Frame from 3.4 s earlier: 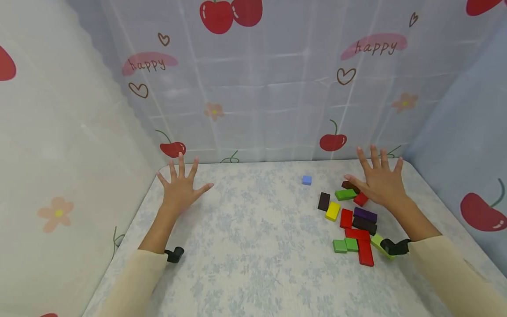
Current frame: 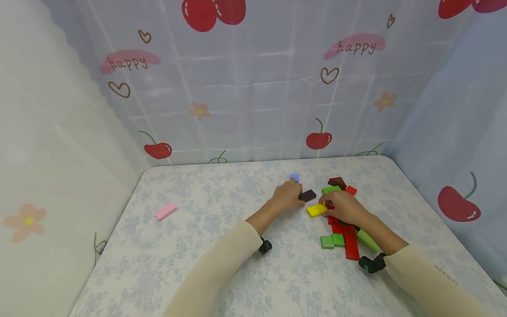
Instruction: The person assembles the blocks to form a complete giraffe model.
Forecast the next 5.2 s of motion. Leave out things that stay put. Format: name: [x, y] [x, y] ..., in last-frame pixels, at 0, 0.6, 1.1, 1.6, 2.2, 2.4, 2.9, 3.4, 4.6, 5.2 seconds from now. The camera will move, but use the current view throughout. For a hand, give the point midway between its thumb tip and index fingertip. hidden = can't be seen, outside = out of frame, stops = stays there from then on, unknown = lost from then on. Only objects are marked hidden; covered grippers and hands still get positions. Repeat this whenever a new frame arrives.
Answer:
dark brown rectangular block: [307, 195] [284, 196] [245, 213] [231, 228] stops
yellow rectangular block: [317, 210] [308, 211] [280, 225] [250, 241] [242, 243] [242, 243] [237, 242] [234, 240] stops
left hand: [304, 200] [280, 198] [242, 216] [228, 230] stops
right hand: [323, 210] [315, 214] [287, 228] [258, 243] [249, 245] [249, 244] [245, 245] [242, 243] [259, 227] [321, 211]

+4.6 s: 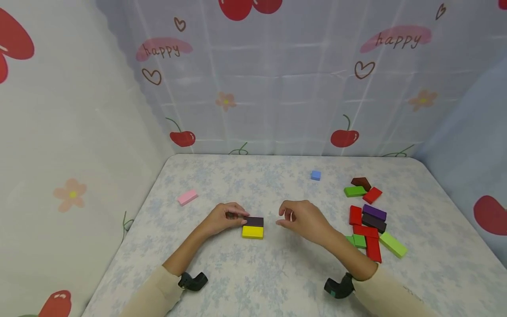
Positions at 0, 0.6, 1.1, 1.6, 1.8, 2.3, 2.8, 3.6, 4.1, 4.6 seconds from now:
purple rectangular block: [375, 212] [375, 212] [375, 212] [375, 212] [375, 212] [376, 210] [365, 205] [319, 218] [297, 224] [282, 224]
right hand: [282, 222] [347, 210] [380, 210] [385, 218] [384, 219] [385, 216] [377, 211] [328, 223] [305, 228] [290, 227]

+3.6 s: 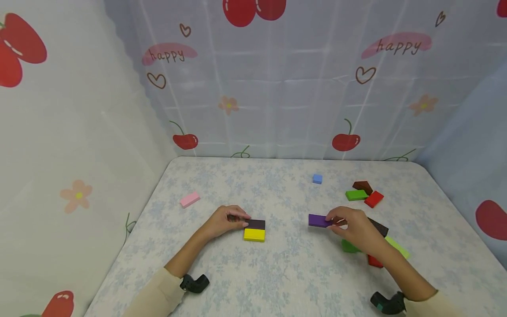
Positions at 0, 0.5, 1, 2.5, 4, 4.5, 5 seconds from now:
purple rectangular block: [320, 221] [298, 226] [284, 226] [275, 225] stops
right hand: [330, 226] [307, 231] [291, 229] [283, 226] [355, 214] [355, 218] [362, 215]

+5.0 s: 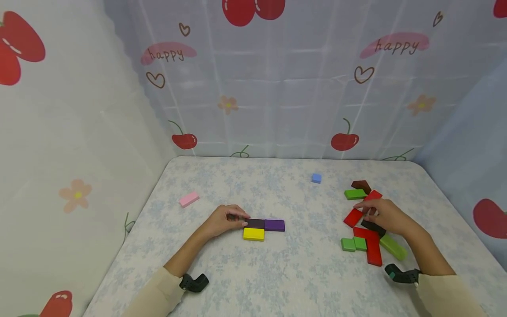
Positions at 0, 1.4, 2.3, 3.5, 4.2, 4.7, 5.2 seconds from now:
red rectangular block: [353, 217] [319, 222] [288, 239] [278, 236] stops
right hand: [361, 214] [326, 226] [294, 242] [287, 242] [283, 240] [282, 241] [302, 237]

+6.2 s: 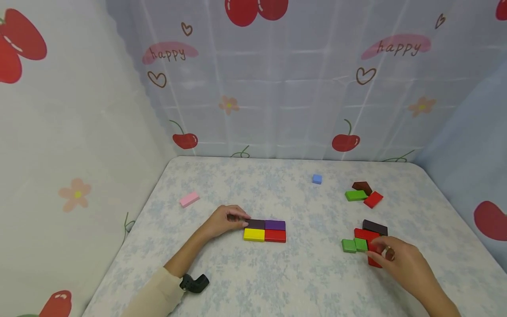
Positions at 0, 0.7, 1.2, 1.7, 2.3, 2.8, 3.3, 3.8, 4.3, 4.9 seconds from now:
red rectangular block: [374, 255] [373, 256] [370, 260] [360, 252] [315, 248] [280, 258] [264, 257] [261, 256] [252, 253] [248, 250]
right hand: [371, 253] [372, 256] [371, 262] [361, 256] [317, 251] [282, 260] [265, 259] [265, 263] [256, 260] [251, 257]

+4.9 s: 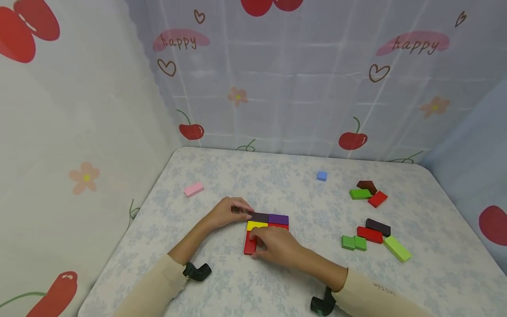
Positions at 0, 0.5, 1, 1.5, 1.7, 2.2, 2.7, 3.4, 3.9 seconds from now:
red rectangular block: [369, 234] [369, 234] [369, 234] [369, 234] [369, 234] [370, 234] [370, 234] [369, 233] [353, 231]
right hand: [254, 250] [263, 243] [307, 236] [354, 231] [369, 231] [375, 239] [371, 238] [370, 235] [354, 236]

